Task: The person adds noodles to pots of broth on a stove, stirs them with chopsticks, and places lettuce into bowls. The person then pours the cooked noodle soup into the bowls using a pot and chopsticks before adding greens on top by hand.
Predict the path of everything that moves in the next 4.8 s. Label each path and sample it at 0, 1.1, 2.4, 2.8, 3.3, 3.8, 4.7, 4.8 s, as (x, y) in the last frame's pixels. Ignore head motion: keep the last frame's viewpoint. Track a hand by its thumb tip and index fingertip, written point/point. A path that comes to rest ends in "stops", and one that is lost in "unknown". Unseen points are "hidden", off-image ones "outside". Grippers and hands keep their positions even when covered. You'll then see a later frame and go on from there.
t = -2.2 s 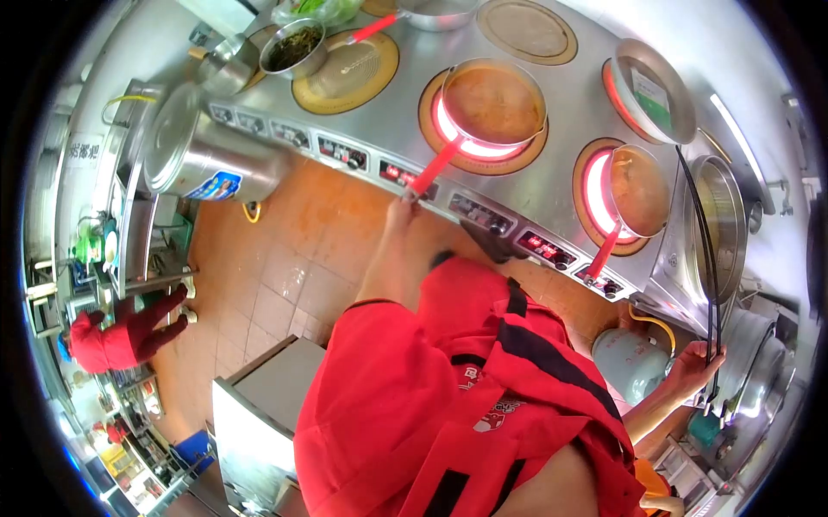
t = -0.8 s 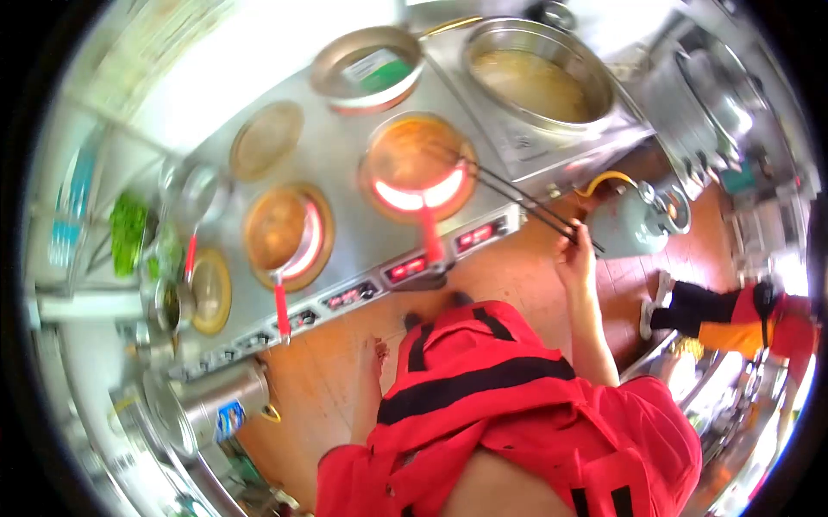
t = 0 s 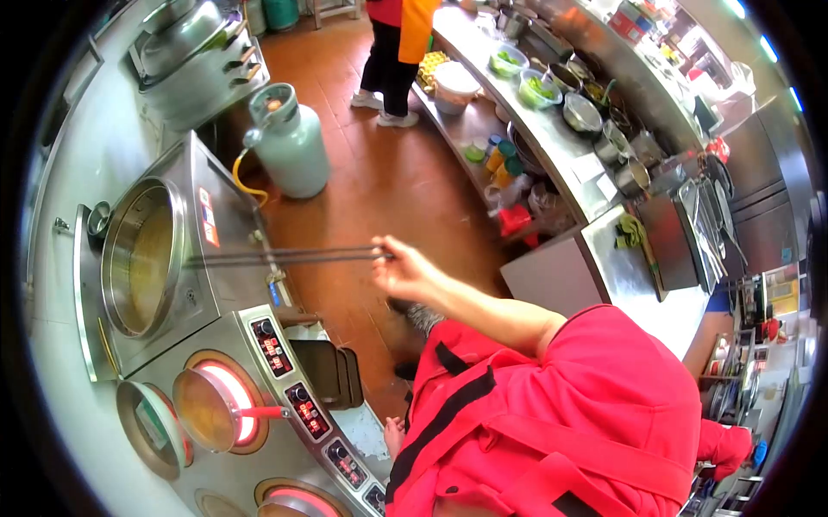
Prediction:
long black chopsticks: (291, 256) (389, 267) (449, 173) (497, 113) (521, 75) (508, 46) (499, 13) (492, 10)
brown serving tray: (314, 371) (309, 362) (430, 245) (433, 159) (414, 78) (432, 37) (459, 25) (453, 24)
left hand: (385, 419)/(399, 418) (329, 367)/(334, 360) (419, 254)/(423, 256) (436, 225)/(442, 230) (402, 115)/(399, 119) (424, 52)/(422, 54) (482, 34)/(483, 43) (486, 38)/(487, 46)
right hand: (389, 236)/(379, 241) (430, 261)/(424, 262) (517, 179)/(508, 178) (565, 142)/(557, 138) (562, 101)/(554, 95) (552, 72)/(545, 66) (546, 25)/(539, 21) (539, 22)/(533, 18)

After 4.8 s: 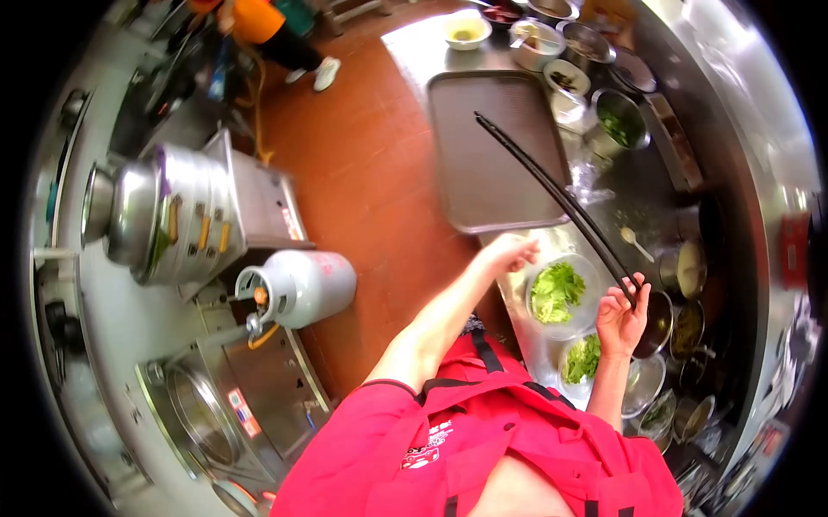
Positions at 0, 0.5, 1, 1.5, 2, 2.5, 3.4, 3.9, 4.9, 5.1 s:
long black chopsticks: (563, 196) (351, 253) (267, 497) outside outside outside outside (271, 507) outside outside
left hand: (539, 240)/(537, 252) (362, 371)/(368, 368) outside/(415, 515) outside (336, 510)/(341, 505) (332, 513)/(337, 511) outside outside outside outside
right hand: (650, 287)/(642, 275) (492, 287)/(467, 287) (282, 489)/(279, 490) outside/(245, 516) outside outside outside (264, 502)/(266, 501) outside outside

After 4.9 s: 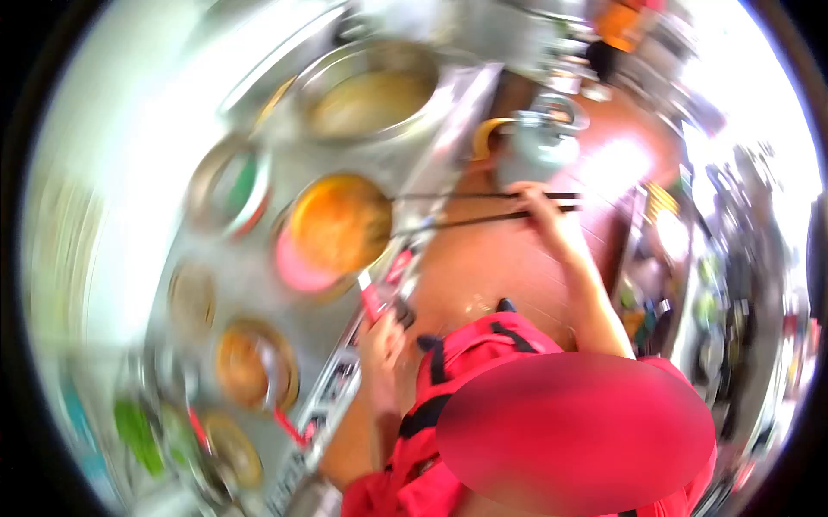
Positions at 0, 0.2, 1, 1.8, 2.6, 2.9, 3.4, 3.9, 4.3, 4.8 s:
long black chopsticks: (481, 207) (549, 198) (711, 255) (752, 277) (740, 285) (747, 289) (744, 301) (736, 304) stops
saucepan with red handle: (340, 225) (389, 199) (686, 201) (722, 224) stops
left hand: (392, 312)/(384, 314) (434, 297)/(432, 301) (683, 240)/(680, 238) (717, 239)/(715, 235) (722, 245)/(720, 241) (719, 240)/(717, 235) (718, 234)/(716, 230) stops
right hand: (529, 189)/(513, 191) (586, 189)/(567, 189) (728, 286)/(724, 280) (761, 298)/(758, 293) (746, 310)/(744, 304) (753, 317)/(751, 310) (749, 327)/(747, 321) (742, 333)/(740, 327) stops

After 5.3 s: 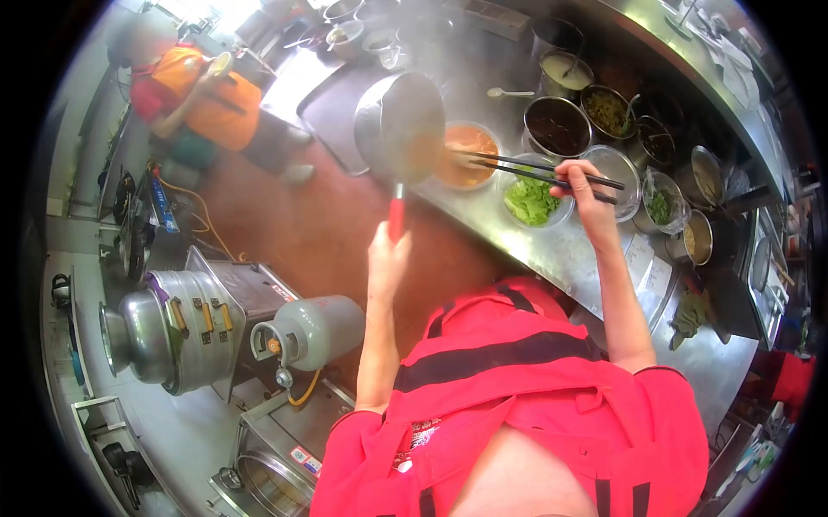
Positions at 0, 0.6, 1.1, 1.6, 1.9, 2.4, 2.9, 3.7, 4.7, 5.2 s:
long black chopsticks: (538, 172) (575, 167) (567, 170) (559, 173) (584, 175) (550, 138) (340, 285) (280, 480) outside outside
saucepan with red handle: (400, 127) (410, 125) (413, 120) (414, 122) (396, 116) (346, 158) (292, 438) outside stops
left hand: (405, 233)/(398, 233) (409, 234)/(399, 227) (408, 230)/(396, 224) (412, 233)/(398, 228) (408, 232)/(400, 230) (399, 259)/(398, 267) (364, 467)/(365, 469) outside outside outside
right hand: (572, 169)/(561, 170) (618, 158)/(606, 159) (598, 161)/(588, 164) (596, 173)/(584, 173) (636, 181)/(622, 179) (662, 186)/(649, 179) (439, 229)/(413, 244) (262, 458)/(266, 465) outside outside

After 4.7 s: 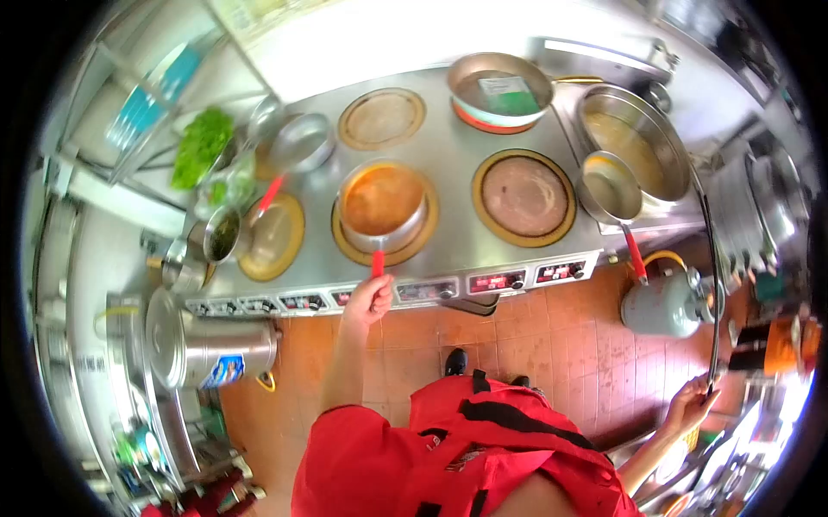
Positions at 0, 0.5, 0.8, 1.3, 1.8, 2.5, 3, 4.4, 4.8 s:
long black chopsticks: (715, 284) (707, 390) (698, 453) (678, 515) outside outside outside outside outside
saucepan with red handle: (382, 204) (409, 216) (550, 275) (703, 352) (715, 461) (701, 488) (704, 471) stops
left hand: (385, 275)/(383, 286) (392, 289)/(380, 307) unknown
right hand: (718, 390)/(718, 374) (697, 464)/(699, 449) unknown

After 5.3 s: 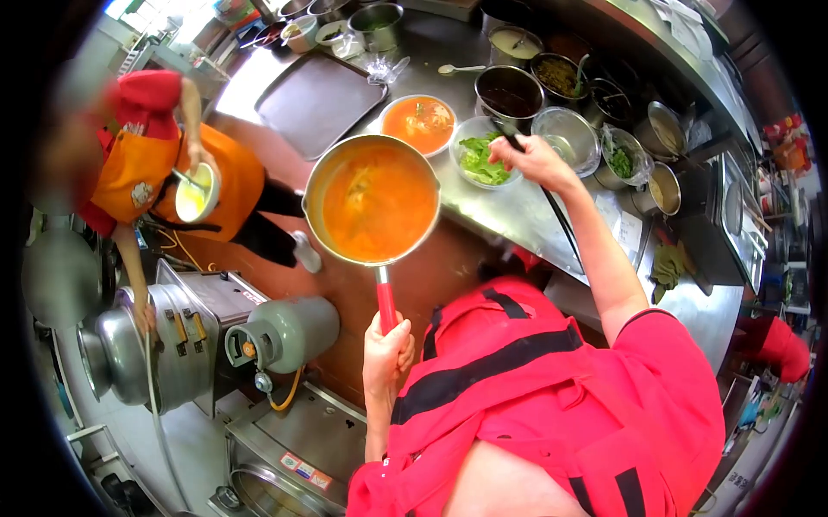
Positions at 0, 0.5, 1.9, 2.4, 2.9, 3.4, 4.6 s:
long black chopsticks: (552, 203) (610, 110) (566, 175) (570, 165) (617, 147) (629, 163) (617, 198)
saucepan with red handle: (373, 199) (413, 178) (471, 157) (461, 167) (442, 159) (443, 153) (451, 146)
left hand: (407, 321)/(400, 326) (436, 302)/(429, 306) (485, 274)/(477, 276) (476, 283)/(467, 286) (458, 279)/(451, 279) (458, 273)/(451, 272) (456, 267)/(449, 264)
right hand: (494, 151)/(493, 154) (666, 56)/(639, 54) (584, 166)/(570, 167) (612, 164)/(595, 164) (673, 163)/(655, 158) (679, 179)/(663, 173) (619, 190)/(609, 190)

